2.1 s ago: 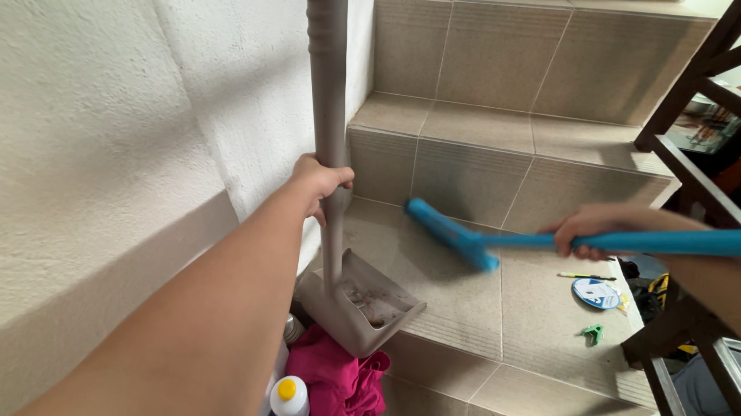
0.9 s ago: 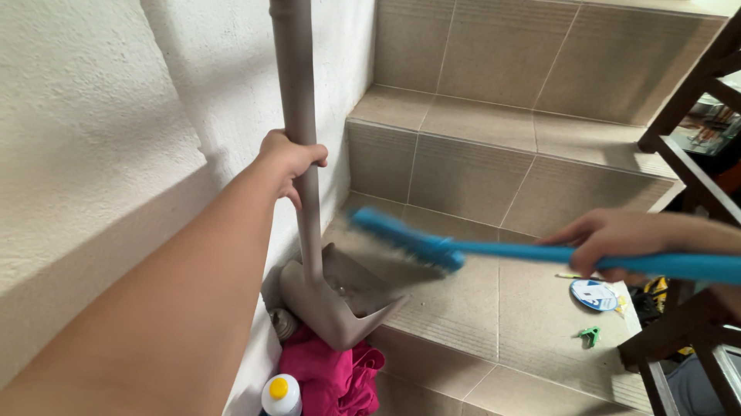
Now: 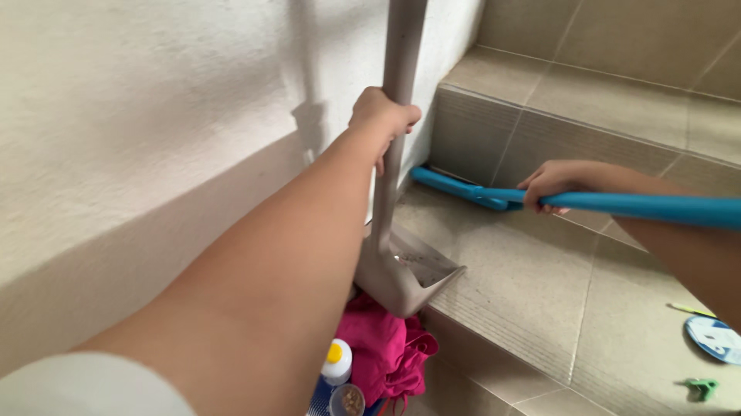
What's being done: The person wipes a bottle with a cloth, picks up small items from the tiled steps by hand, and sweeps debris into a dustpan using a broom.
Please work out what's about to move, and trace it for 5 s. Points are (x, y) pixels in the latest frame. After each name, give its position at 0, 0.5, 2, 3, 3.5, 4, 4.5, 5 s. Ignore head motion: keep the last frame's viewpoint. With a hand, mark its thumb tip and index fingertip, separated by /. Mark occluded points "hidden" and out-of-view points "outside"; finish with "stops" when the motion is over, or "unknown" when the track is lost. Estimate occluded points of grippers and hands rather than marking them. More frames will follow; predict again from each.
blue broom: (512, 195) (565, 195) (564, 237) (596, 317) (628, 291) (627, 268) (579, 312) (597, 287)
gray-brown long-handled dustpan: (383, 208) (383, 209) (379, 220) (405, 223) (406, 222) (395, 223) stops
left hand: (413, 117)/(402, 121) (412, 117)/(403, 120) (408, 127)/(400, 127) (459, 139)/(449, 137) (457, 140)/(447, 139) (444, 133)/(434, 133) stops
right hand: (533, 208)/(515, 195) (638, 218)/(605, 192) (610, 259)/(585, 233) (696, 365)/(647, 332) (687, 330)/(654, 301) outside/(697, 293) (682, 359)/(627, 320) (662, 316)/(632, 290)

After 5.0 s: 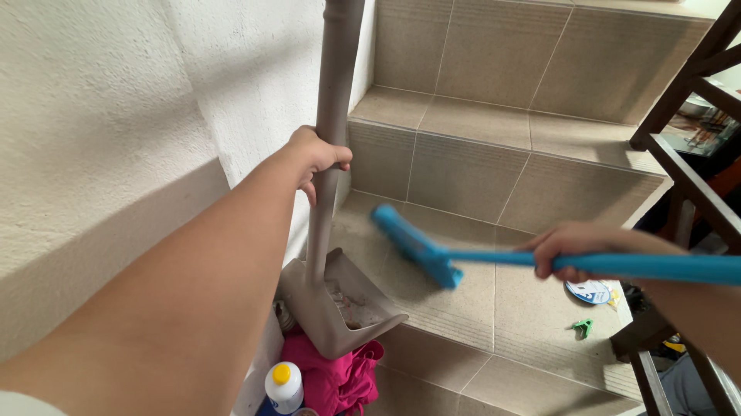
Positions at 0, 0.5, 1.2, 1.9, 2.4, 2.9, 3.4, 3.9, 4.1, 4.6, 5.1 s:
blue broom: (496, 258) (492, 237) (508, 218) (509, 218) (389, 247) (399, 233) (464, 254) (416, 265) (478, 284) (411, 257) (467, 236)
gray-brown long-handled dustpan: (318, 240) (319, 238) (328, 224) (339, 257) (350, 283) (364, 282) (364, 287) (366, 298) (370, 309) (379, 313) (370, 313)
left hand: (348, 158)/(342, 158) (350, 159)/(345, 162) (327, 147)/(321, 149) (321, 217)/(321, 211) (320, 241)/(326, 233) (337, 241)/(341, 230) (333, 246)/(336, 236) (342, 256)/(345, 245) (345, 260)/(349, 250) (359, 270)/(363, 260) (342, 268)/(346, 259)
right hand: (539, 266)/(521, 255) (568, 256)/(536, 247) (589, 243)/(567, 248) (572, 220)/(570, 245) (401, 244)/(417, 252) (433, 230)/(442, 242) (505, 254)/(499, 257) (447, 267)/(451, 275) (525, 294)/(511, 288) (433, 262)/(432, 266) (522, 244)/(516, 244)

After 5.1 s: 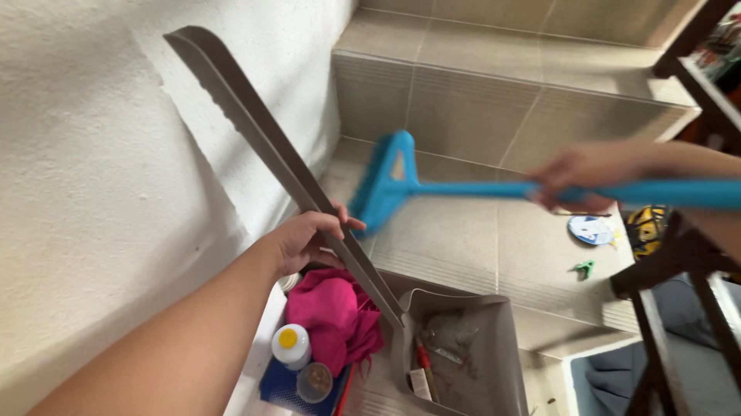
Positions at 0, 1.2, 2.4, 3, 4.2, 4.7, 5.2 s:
blue broom: (475, 190) (480, 207) (513, 186) (550, 199) (603, 336) (593, 278) (611, 264)
gray-brown long-handled dustpan: (370, 280) (371, 273) (372, 275) (358, 275) (356, 274) (377, 271) (379, 276)
left hand: (338, 233)/(341, 222) (354, 232)/(360, 220) (350, 228)/(357, 215) (332, 222)/(332, 208) (332, 218)/(333, 205) (360, 217)/(362, 206) (364, 225)/(363, 213)
right hand: (537, 198)/(529, 196) (515, 213)/(526, 230) (534, 183)/(535, 200) (598, 213)/(580, 211) (723, 383)/(696, 361) (661, 305)/(651, 307) outside/(712, 294)

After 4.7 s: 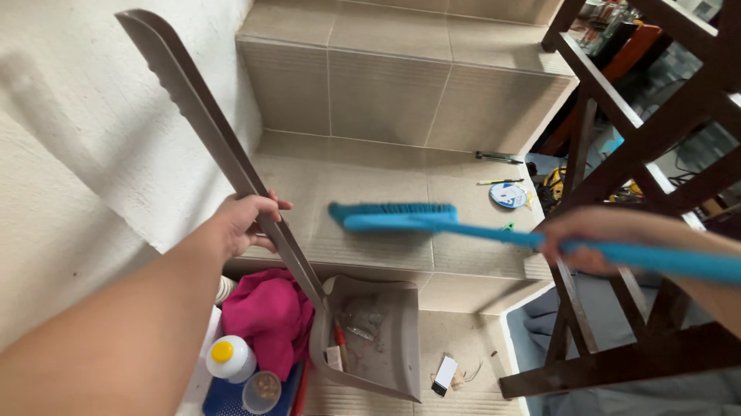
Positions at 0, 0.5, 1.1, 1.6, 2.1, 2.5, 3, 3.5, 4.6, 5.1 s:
blue broom: (492, 235) (504, 220) (396, 145) (349, 149) (445, 219) (485, 168) (513, 285) (479, 149) (541, 330) (556, 309)
gray-brown long-handled dustpan: (298, 266) (299, 270) (284, 283) (285, 274) (290, 277) (288, 276) (306, 277) (322, 282) (353, 270) (362, 274)
left hand: (271, 214)/(272, 203) (276, 222)/(273, 209) (256, 236)/(255, 224) (261, 233)/(259, 219) (261, 236)/(261, 222) (259, 236)/(258, 222) (281, 232)/(281, 219) (297, 241)/(295, 225) (331, 228)/(330, 214) (336, 230)/(336, 214)
right hand: (543, 247)/(538, 250) (601, 247)/(579, 230) (423, 142)/(431, 147) (365, 150)/(374, 151) (508, 226)/(486, 214) (540, 170)/(535, 175) (598, 298)/(579, 300) (517, 154)/(519, 159) (620, 373)/(606, 367) (629, 337)/(623, 346)

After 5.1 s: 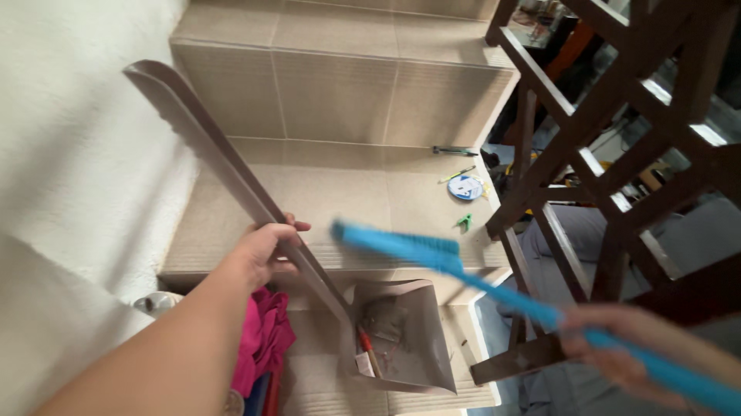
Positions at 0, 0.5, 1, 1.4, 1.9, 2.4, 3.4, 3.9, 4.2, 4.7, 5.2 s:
blue broom: (512, 299) (521, 280) (528, 279) (527, 318) (537, 302) (540, 310) (473, 223) (480, 255) (398, 156) (313, 153) (378, 218)
gray-brown long-handled dustpan: (321, 283) (324, 275) (331, 278) (335, 276) (344, 275) (349, 274) (327, 276) (291, 292) (270, 295) (252, 301) (255, 304)
left hand: (290, 240)/(290, 223) (298, 234)/(298, 219) (303, 233)/(302, 219) (307, 231)/(306, 216) (319, 229)/(319, 216) (322, 226)/(322, 213) (293, 233)/(290, 218) (256, 255)/(254, 240) (237, 266)/(233, 249) (220, 272)/(215, 253) (215, 270)/(208, 253)
right hand: (577, 320)/(573, 329) (604, 315)/(590, 315) (615, 318)/(600, 322) (635, 355)/(593, 345) (603, 328)/(608, 343) (615, 343)/(611, 348) (527, 231)/(526, 246) (557, 274)/(540, 273) (418, 146)/(421, 156) (327, 150)/(338, 152) (421, 218)/(400, 216)

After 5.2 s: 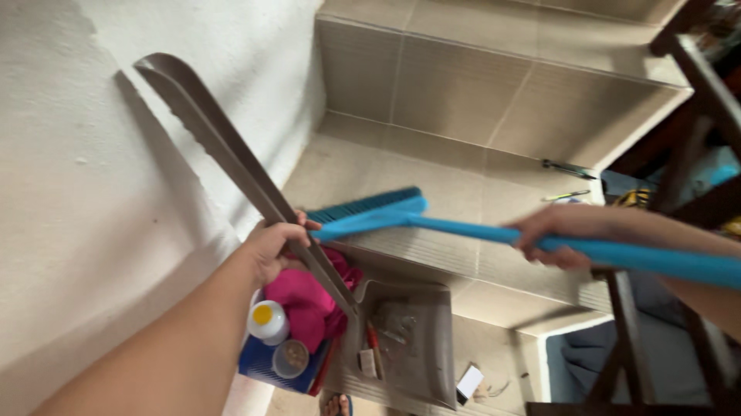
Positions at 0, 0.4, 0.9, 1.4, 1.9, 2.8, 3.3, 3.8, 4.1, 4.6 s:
blue broom: (469, 230) (581, 305) (574, 309) (557, 158) (554, 225) (567, 273) (590, 317) (574, 363) (584, 372) (589, 379)
gray-brown long-handled dustpan: (331, 281) (336, 286) (362, 290) (365, 288) (364, 285) (381, 278) (378, 274) (368, 298) (373, 317) (359, 338)
left hand: (305, 239)/(302, 223) (312, 245)/(311, 228) (337, 244)/(338, 228) (340, 246)/(341, 229) (341, 248)/(341, 231) (365, 231)/(367, 215) (364, 228)/(365, 214) (373, 261)/(374, 246) (389, 290)/(390, 273) (380, 306)/(365, 285)
right hand: (519, 244)/(493, 234) (717, 359)/(661, 338) (644, 348)/(644, 360) (609, 169)/(598, 176) (589, 238)/(578, 246) (624, 300)/(618, 311) (709, 388)/(664, 370) outside outside outside

